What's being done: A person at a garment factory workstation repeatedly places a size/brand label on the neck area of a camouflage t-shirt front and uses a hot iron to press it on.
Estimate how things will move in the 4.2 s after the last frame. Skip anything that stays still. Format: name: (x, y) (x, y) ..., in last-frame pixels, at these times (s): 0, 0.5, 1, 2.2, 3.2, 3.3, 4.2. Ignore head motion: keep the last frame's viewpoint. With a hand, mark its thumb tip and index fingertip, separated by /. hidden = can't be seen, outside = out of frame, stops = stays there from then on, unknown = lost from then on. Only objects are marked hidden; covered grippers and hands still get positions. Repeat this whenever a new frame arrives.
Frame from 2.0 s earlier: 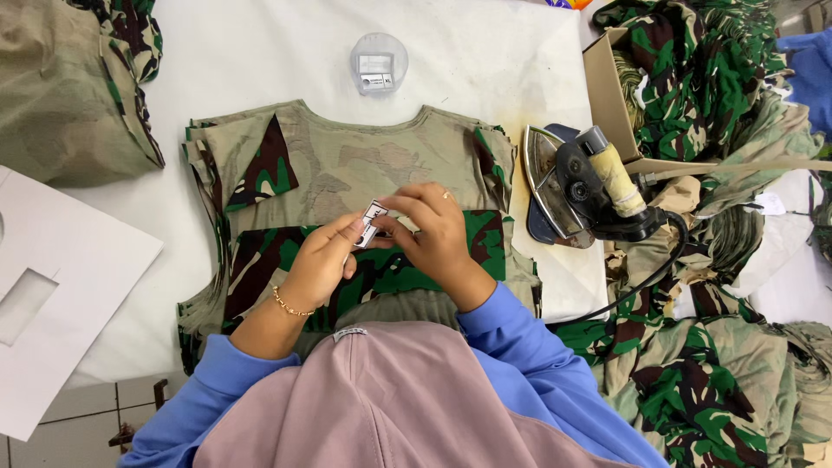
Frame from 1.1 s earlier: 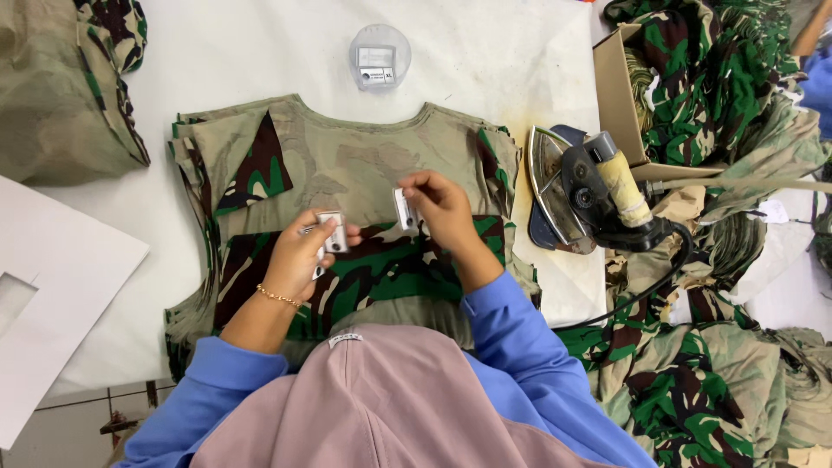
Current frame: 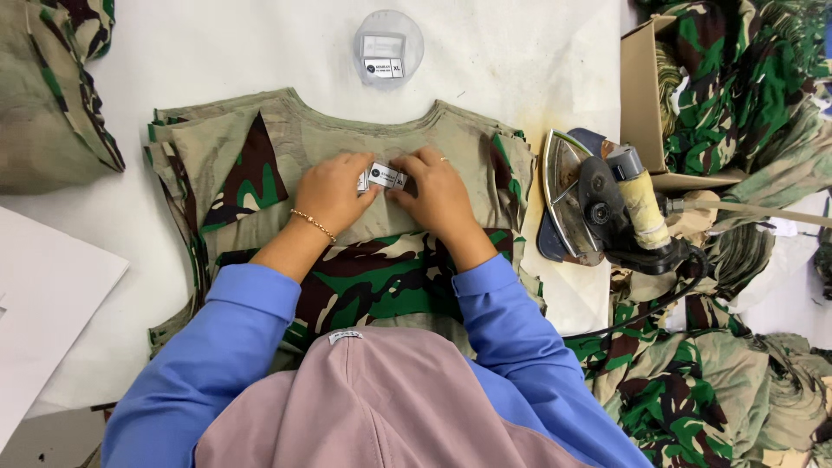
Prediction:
steam iron with taped handle: (611, 205) (611, 205) (611, 205) (490, 190) (504, 169) (560, 187) (603, 213)
small stack of white labels: (363, 182) (352, 181) (347, 183) (296, 310) hidden hidden (337, 332)
left hand: (375, 195)/(374, 164) (366, 196)/(362, 165) (360, 196)/(357, 167) (318, 303)/(324, 291) (259, 236)/(271, 217) (260, 286)/(273, 278) (351, 346)/(346, 321)
right hand: (393, 202)/(396, 171) (391, 194)/(393, 168) (387, 195)/(390, 168) (461, 189)/(497, 154) (552, 134)/(555, 121) (628, 148)/(612, 144) (377, 303)/(386, 298)

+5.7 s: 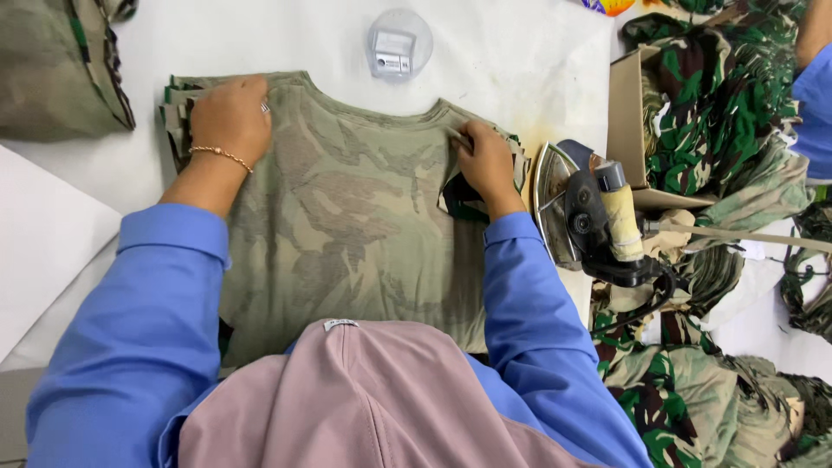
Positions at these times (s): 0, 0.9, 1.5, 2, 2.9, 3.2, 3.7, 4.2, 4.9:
small stack of white labels: (265, 109) (327, 222) (349, 248) (379, 233) (368, 232) (372, 226) (414, 36) (395, 59) (395, 59)
white XL size label: hidden hidden hidden hidden hidden hidden (437, 225) (439, 223) (371, 230)
left hand: (258, 115)/(258, 110) (325, 170)/(363, 180) (355, 199)/(390, 214) (380, 237)/(392, 241) (365, 234)/(380, 244) (371, 236)/(376, 250) (395, 32)/(411, 38) (437, 41)/(430, 20) (364, 235)/(359, 208)
right hand: (458, 146)/(464, 150) (360, 241)/(356, 222) (368, 241)/(368, 235) (403, 223)/(403, 228) (387, 233)/(384, 234) (375, 238)/(378, 233) (457, 226)/(461, 234) (459, 227)/(461, 233) (397, 226)/(392, 226)

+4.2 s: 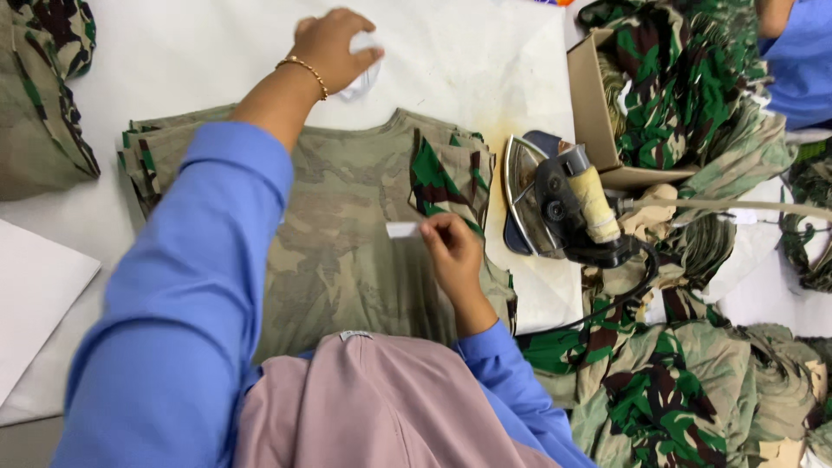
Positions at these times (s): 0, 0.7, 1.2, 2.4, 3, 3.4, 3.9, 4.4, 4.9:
steam iron with taped handle: (562, 202) (562, 202) (562, 202) (562, 202) (563, 201) (538, 218) (362, 177) (359, 176) (366, 193)
white XL size label: (403, 230) (336, 244) (341, 178) stops
left hand: (381, 55)/(373, 36) (335, 250)/(327, 225) (331, 203)/(323, 174) (319, 198)/(311, 176) (289, 264)/(290, 248) (251, 297)/(250, 284) (256, 303)/(256, 282) (182, 281)/(173, 253) (191, 315)/(184, 293)
right hand: (425, 231)/(428, 237) (362, 238)/(355, 239) (356, 178)/(359, 165) (376, 213)/(374, 194) (560, 182)/(584, 173) (559, 185)/(573, 174) (319, 132)/(358, 123) (319, 131)/(356, 134) (325, 173)/(372, 155)

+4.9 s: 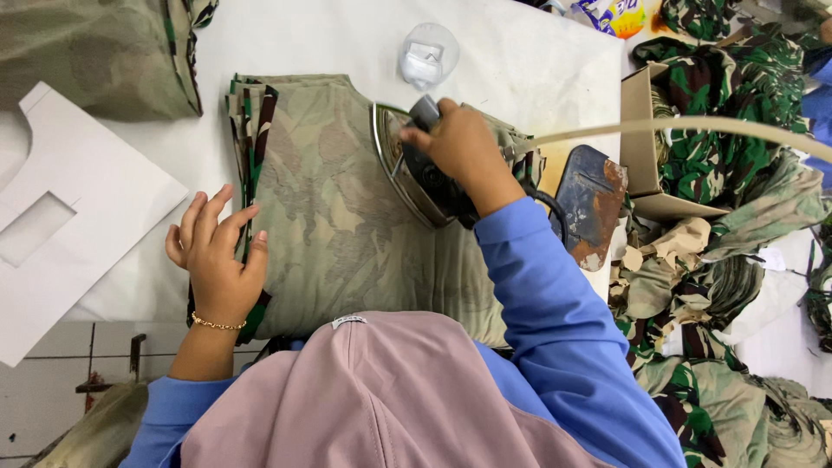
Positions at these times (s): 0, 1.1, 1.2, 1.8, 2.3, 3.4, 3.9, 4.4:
steam iron with taped handle: (426, 166) (609, 209) (603, 205) stops
stack of camouflage t-shirt panels: (358, 218) (358, 218) (358, 218) (380, 225) (373, 262) (419, 245) (394, 305) (366, 373)
left hand: (261, 241)/(259, 220) (325, 204)/(324, 192) (336, 184)/(326, 179) (311, 147)/(301, 123) (290, 215)/(297, 207) outside/(8, 188) unknown
right hand: (399, 138)/(440, 131) (562, 170)/(576, 146) (488, 172)/(488, 165) (482, 175)/(492, 154) (485, 254)/(484, 243) outside unknown

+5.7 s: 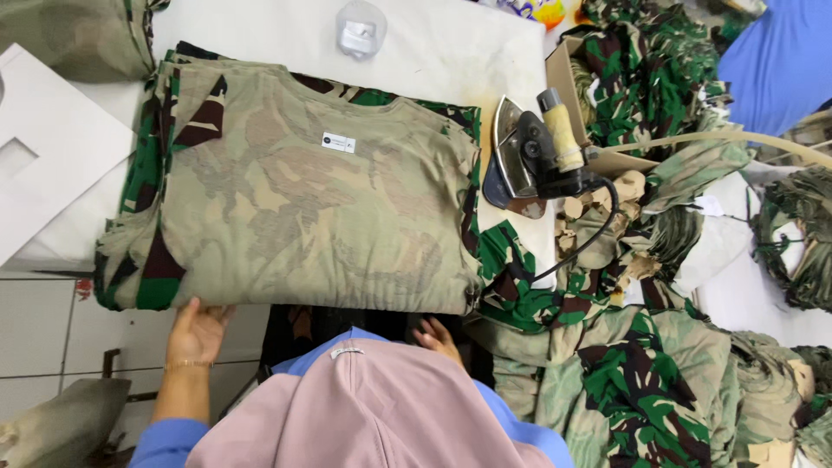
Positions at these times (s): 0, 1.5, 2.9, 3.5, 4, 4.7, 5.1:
stack of camouflage t-shirt panels: (306, 195) outside hidden hidden hidden hidden hidden
loose camouflage fabric panel: (637, 390) (637, 390) (637, 390) (646, 438) (695, 434) (681, 443) (681, 443)
left hand: (193, 297)/(199, 287) outside (342, 197)/(358, 168) (466, 287)/(487, 263) (459, 285)/(485, 263) (465, 289)/(481, 273) (469, 291)/(479, 283)
right hand: (428, 331)/(436, 319) outside (479, 323)/(481, 319) (603, 398)/(606, 398) (621, 321)/(624, 322) (591, 298)/(602, 290) (546, 360)/(559, 362)

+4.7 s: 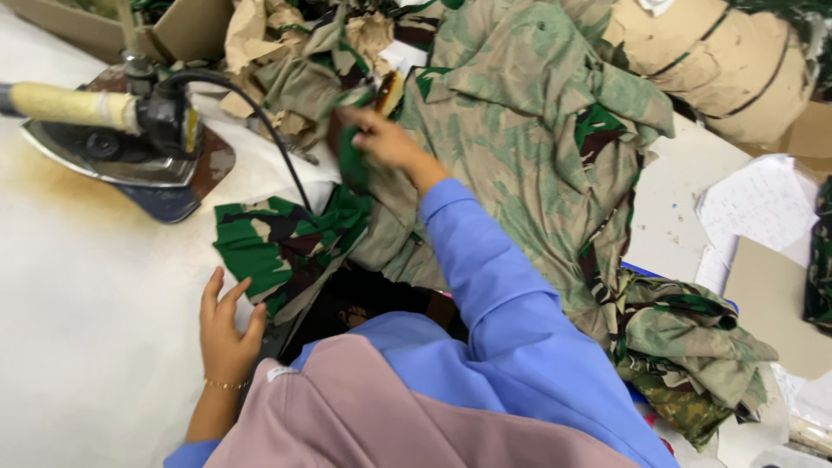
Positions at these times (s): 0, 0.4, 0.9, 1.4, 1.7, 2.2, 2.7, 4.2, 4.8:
loose camouflage fabric panel: (526, 162) (526, 162) (526, 162) (526, 162) (516, 150) (568, 92) (602, 57) (566, 76) (412, 131)
crumpled green camouflage fabric piece: (299, 237) (296, 234) (274, 246) (270, 220) (270, 220) hidden hidden hidden hidden
left hand: (263, 310)/(249, 285) (262, 312)/(261, 292) (263, 329)/(271, 313) (356, 275)/(368, 264) (444, 170)/(452, 165) (507, 51)/(490, 40) (531, 37)/(532, 34) (448, 77)/(473, 65) (403, 198)/(414, 174)
right hand: (356, 140)/(355, 118) (401, 224)/(411, 208) (326, 322)/(322, 314) (462, 260)/(460, 254) (601, 159)/(599, 156) (684, 67)/(682, 62) (689, 52)/(693, 53) (538, 219)/(512, 170) (528, 155)/(509, 144)

